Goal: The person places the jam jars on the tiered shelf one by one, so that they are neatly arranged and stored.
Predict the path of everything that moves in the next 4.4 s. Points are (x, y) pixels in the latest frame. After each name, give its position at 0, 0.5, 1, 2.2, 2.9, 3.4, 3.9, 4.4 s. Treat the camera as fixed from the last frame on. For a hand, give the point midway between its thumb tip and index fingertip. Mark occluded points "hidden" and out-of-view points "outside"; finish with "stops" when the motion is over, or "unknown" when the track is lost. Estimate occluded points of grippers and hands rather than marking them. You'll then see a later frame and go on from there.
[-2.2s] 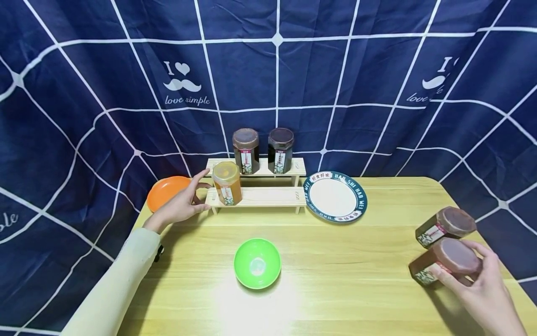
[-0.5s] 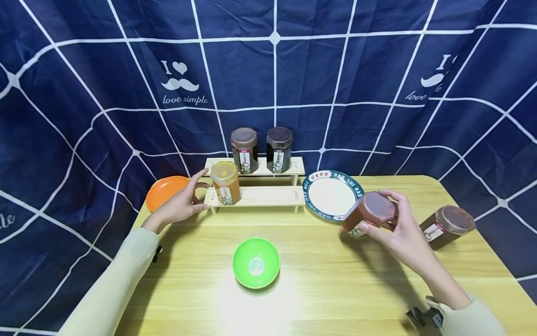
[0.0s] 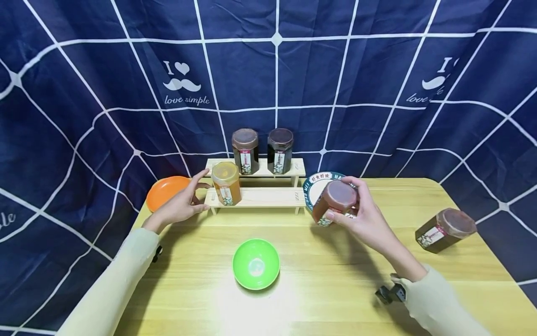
red jam jar: (334, 203) (301, 195) (280, 188) (260, 184) stops
right hand: (343, 196) (309, 189) (286, 182) (268, 178) (271, 181) (273, 181) (274, 181) (284, 183)

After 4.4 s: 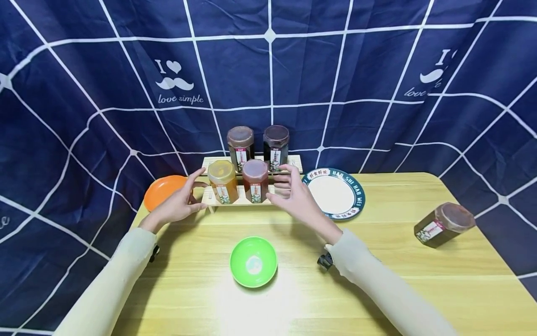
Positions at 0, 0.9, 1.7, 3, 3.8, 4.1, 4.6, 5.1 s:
right hand: (280, 181) (321, 190) (391, 196) (489, 217) (465, 225) (462, 223) (460, 223) (456, 226)

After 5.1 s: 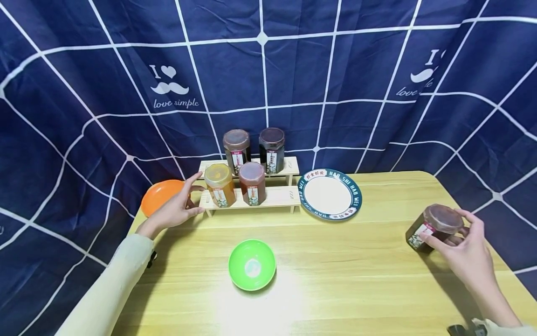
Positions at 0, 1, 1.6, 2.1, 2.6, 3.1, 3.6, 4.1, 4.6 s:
dark brown jam jar: (434, 228) (405, 222) (372, 210) (345, 200) (318, 191) (298, 187) (293, 184) stops
right hand: (451, 223) (422, 218) (384, 206) (358, 197) (332, 187) (309, 183) (304, 178) (301, 176) (301, 174)

